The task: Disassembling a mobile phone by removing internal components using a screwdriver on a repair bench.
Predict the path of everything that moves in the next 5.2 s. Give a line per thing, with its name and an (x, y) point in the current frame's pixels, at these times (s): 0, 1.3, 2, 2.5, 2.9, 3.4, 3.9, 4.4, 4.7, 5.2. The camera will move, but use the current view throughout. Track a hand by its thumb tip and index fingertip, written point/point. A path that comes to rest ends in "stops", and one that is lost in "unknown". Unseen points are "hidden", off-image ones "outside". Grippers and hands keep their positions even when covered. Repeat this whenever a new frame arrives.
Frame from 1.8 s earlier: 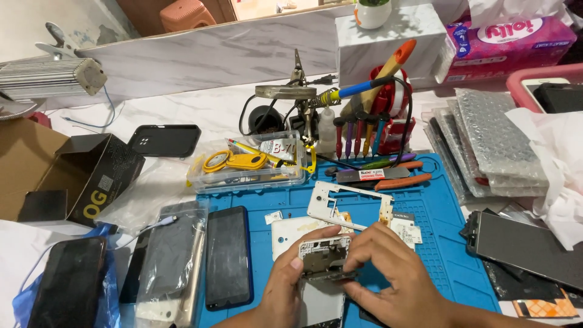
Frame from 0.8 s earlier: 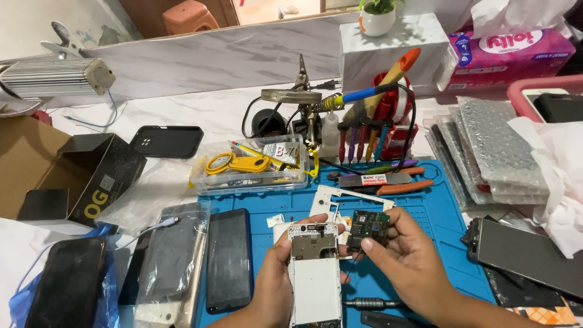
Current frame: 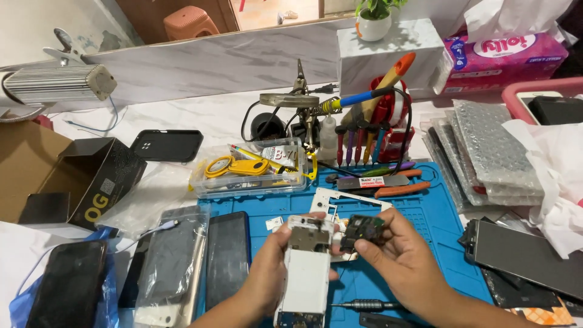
white phone chassis: (305, 273) (323, 287) (307, 275) (300, 268) (306, 273) (311, 289) stops
green phone motherboard: (364, 233) hidden (351, 273) (351, 273) (354, 273) (355, 250) (353, 255) (352, 274) (348, 275) (343, 270)
left hand: (292, 223)/(326, 215) (306, 238)/(343, 235) (288, 232)/(328, 219) (282, 223)/(319, 212) (294, 228)/(326, 218) (318, 250)/(319, 244) (317, 254)/(318, 239) (341, 288)/(340, 281) (339, 291)/(337, 286) (340, 289)/(323, 299)
right hand: (362, 244)/(368, 236) (349, 255)/(343, 232) (363, 229)/(364, 232) (347, 284)/(351, 258) (348, 296)/(366, 268) (355, 249)/(365, 253) (363, 260)/(355, 250) (365, 289)/(357, 275) (365, 277)/(365, 268) (348, 288)/(347, 277)

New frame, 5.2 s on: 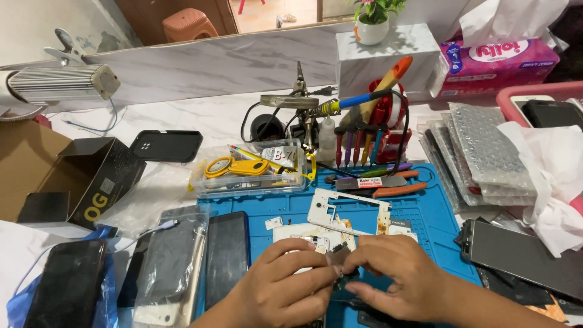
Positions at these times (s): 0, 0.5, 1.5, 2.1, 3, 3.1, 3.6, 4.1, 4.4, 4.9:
green phone motherboard: (342, 265) (341, 269) (334, 298) (330, 306) (342, 283) (328, 268) stops
left hand: (339, 284)/(322, 294) (333, 280)/(328, 278) (328, 308)/(326, 297) (325, 317)/(327, 306) (337, 294)/(327, 283) (340, 276)/(337, 266) (310, 236)/(344, 241) (114, 191)/(120, 178) outside (40, 172)/(32, 163)
right hand: (346, 284)/(346, 273) (343, 286)/(341, 266) (358, 324)/(332, 298) outside/(328, 302) (369, 257)/(369, 268) (383, 225)/(389, 245) (340, 279)/(331, 277) (359, 246)/(351, 226) (356, 237)/(348, 220) (335, 281)/(328, 256)

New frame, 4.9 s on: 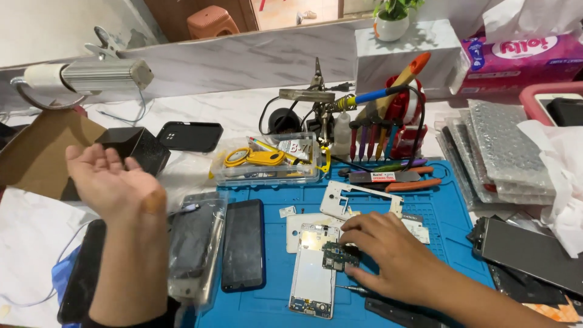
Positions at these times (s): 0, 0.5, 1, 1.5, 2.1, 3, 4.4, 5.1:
white phone chassis: (315, 271) (315, 272) (318, 270) (317, 273) (319, 247) (323, 218) stops
green phone motherboard: (340, 257) (351, 247) (355, 233) stops
black-handled pry knife: (401, 314) (401, 314) (401, 314) (401, 314) (401, 314) (401, 314) (437, 217) (450, 223)
left hand: (84, 155)/(77, 148) (312, 240)/(321, 222) (303, 232)/(303, 232) (320, 235)/(320, 225) (310, 224)/(315, 185) (313, 209)/(288, 164) (325, 229)/(327, 206) (326, 235)/(331, 212)
right hand: (345, 271)/(339, 246) (361, 245)/(348, 232) (331, 313)/(338, 297) (328, 302)/(335, 299) (345, 270)/(333, 253) (375, 244)/(370, 238) (453, 202)/(415, 204) (428, 214)/(412, 213)

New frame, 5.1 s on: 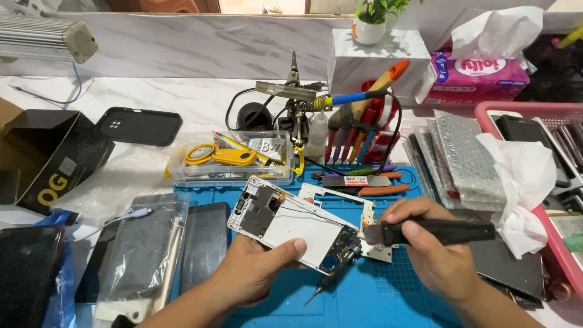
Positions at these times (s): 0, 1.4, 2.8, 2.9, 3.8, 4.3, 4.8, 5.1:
white phone chassis: (293, 226) (246, 209) (253, 223) (254, 222) (274, 233) (268, 225) (269, 227) (277, 232)
metal precision screwdriver: (330, 278) (325, 284) (326, 272) (323, 273) (313, 267) (320, 272) (317, 264) (332, 265)
black-handled pry knife: (430, 232) (329, 311) stops
left hand: (302, 243)/(306, 218) (233, 201)/(237, 170) (209, 206)/(283, 189) (210, 206)/(284, 188) (247, 260)/(298, 209) (240, 233)/(290, 201) (242, 245)/(289, 199) (255, 257)/(300, 206)
right hand: (409, 223)/(392, 220) (331, 271)/(335, 266) (335, 282)/(329, 259) (332, 284)/(327, 263) (323, 264)/(315, 291) (314, 274)/(317, 277) (326, 276)/(318, 269) (318, 262)/(320, 279)

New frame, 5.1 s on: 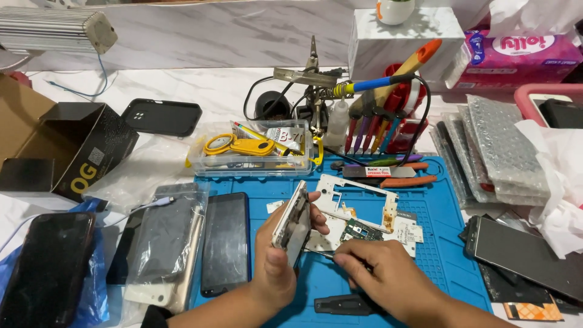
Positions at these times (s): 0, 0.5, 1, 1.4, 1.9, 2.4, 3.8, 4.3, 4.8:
white phone chassis: (293, 225) (284, 221) (281, 223) (280, 220) (276, 213) (275, 214) (285, 227) (283, 227) (278, 223)
metal precision screwdriver: (351, 260) (343, 262) (337, 257) (341, 259) (337, 270) (344, 267) (327, 266) (339, 269) (340, 269)
left hand: (269, 250)/(318, 198) (257, 244)/(305, 191) (251, 246)/(302, 192) (248, 236)/(302, 191) (242, 219)/(299, 186) (241, 216)/(299, 186) (263, 258)/(307, 198) (257, 254)/(304, 195) (245, 246)/(301, 194)
right hand: (336, 255)/(338, 272) (337, 268)/(337, 253) (341, 255)/(327, 258) (339, 262)/(330, 249) (335, 278)/(325, 263) (336, 281)/(327, 262) (336, 264)/(335, 279) (328, 279)/(333, 265) (328, 275)/(328, 242)

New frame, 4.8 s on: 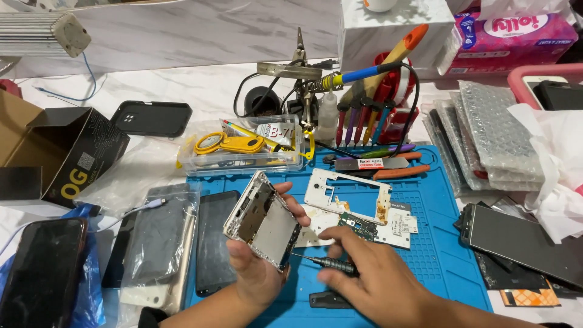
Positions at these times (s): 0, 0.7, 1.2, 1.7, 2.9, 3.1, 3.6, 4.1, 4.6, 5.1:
white phone chassis: (263, 222) (268, 223) (272, 232) (275, 238) (263, 216) (262, 215) (279, 216) (269, 212) (270, 212) (278, 226)
metal precision screwdriver: (333, 264) (329, 262) (328, 265) (320, 263) (339, 252) (326, 247) (334, 230) (324, 244) (319, 253) (339, 259)
left hand: (228, 247)/(288, 191) (235, 252)/(288, 191) (248, 268)/(296, 199) (251, 280)/(298, 203) (226, 222)/(286, 185) (224, 220)/(286, 184) (241, 191)/(305, 187) (230, 193)/(291, 181) (233, 196)/(293, 183) (250, 253)/(301, 198)
right hand: (322, 271)/(322, 238) (315, 280)/(315, 257) (323, 282)/(318, 250) (325, 261)/(327, 280) (334, 263)/(326, 249) (329, 260)/(324, 247) (345, 241)/(334, 222) (346, 259)/(327, 241) (341, 265)/(324, 249) (334, 259)/(323, 238)

